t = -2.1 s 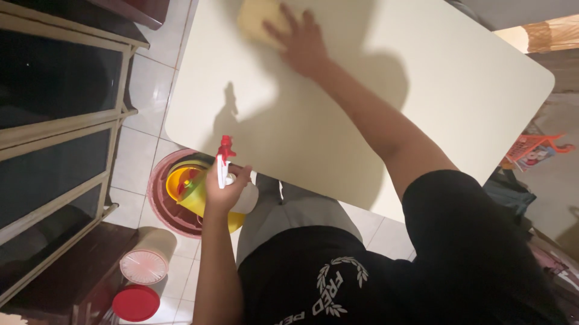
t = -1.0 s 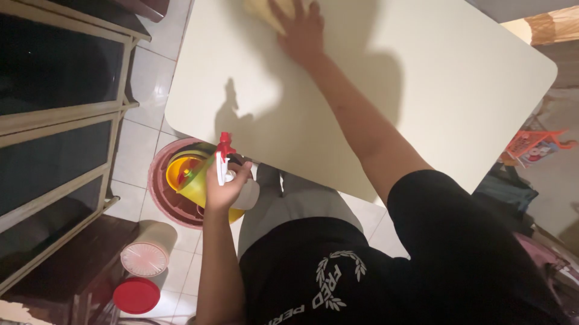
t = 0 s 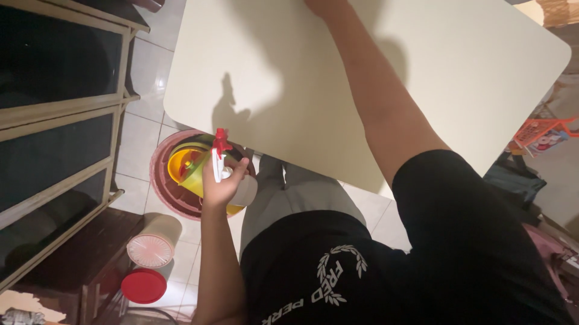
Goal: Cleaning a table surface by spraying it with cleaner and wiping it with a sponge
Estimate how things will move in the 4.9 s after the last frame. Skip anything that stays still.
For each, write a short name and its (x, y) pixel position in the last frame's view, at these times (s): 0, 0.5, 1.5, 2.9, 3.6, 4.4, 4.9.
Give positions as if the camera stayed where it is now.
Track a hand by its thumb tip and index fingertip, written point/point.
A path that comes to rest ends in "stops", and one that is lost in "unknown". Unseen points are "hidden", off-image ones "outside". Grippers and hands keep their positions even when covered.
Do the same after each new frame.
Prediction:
folded yellow sponge cloth: (253, 32) (261, 18) (281, 9) (269, 19) (240, 101) (248, 69) (240, 108)
left hand: (244, 160)/(231, 140) (250, 159)/(234, 135) (251, 163)/(233, 137) (249, 164)/(233, 141) (249, 161)/(240, 160) (253, 161)/(235, 134) (255, 160)/(247, 158)

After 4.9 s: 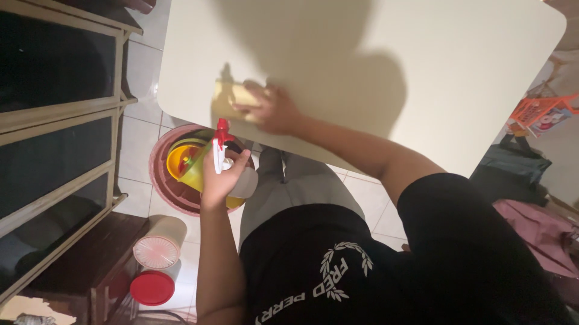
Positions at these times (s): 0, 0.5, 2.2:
left hand: (248, 150)/(239, 148) (246, 153)/(229, 127) (246, 149)/(235, 138)

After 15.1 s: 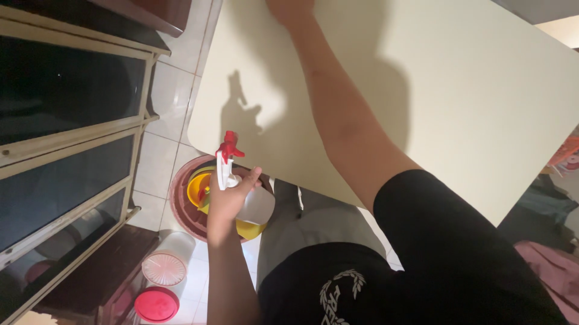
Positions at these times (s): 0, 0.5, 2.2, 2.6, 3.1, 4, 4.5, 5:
folded yellow sponge cloth: (389, 13) (366, 14) hidden (409, 66) (360, 58) (291, 36) (404, 62) (335, 46)
left hand: (258, 170)/(248, 169) (264, 172)/(257, 185) (267, 174)/(259, 191) (267, 175)/(260, 193) (268, 179)/(260, 195) (262, 177)/(252, 194) (264, 180)/(256, 179) (264, 180)/(255, 190)

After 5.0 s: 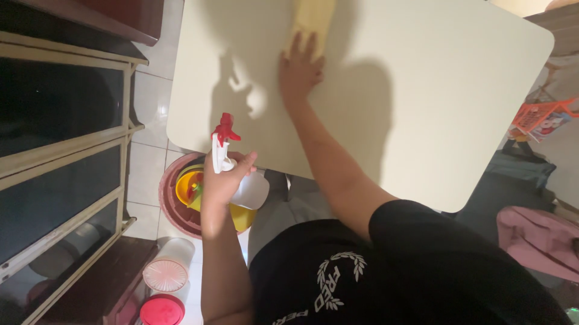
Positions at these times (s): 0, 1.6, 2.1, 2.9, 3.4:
folded yellow sponge cloth: (312, 22) (336, 58) (201, 42) (324, 61) (320, 73)
left hand: (254, 154)/(246, 165) (253, 156)/(243, 159) (251, 153)/(241, 154) (254, 155)/(247, 169) (253, 158)/(249, 169)
right hand: (283, 53)/(300, 31) (307, 85)/(324, 68) (232, 70)/(225, 54) (305, 96)/(315, 75) (293, 100)/(308, 84)

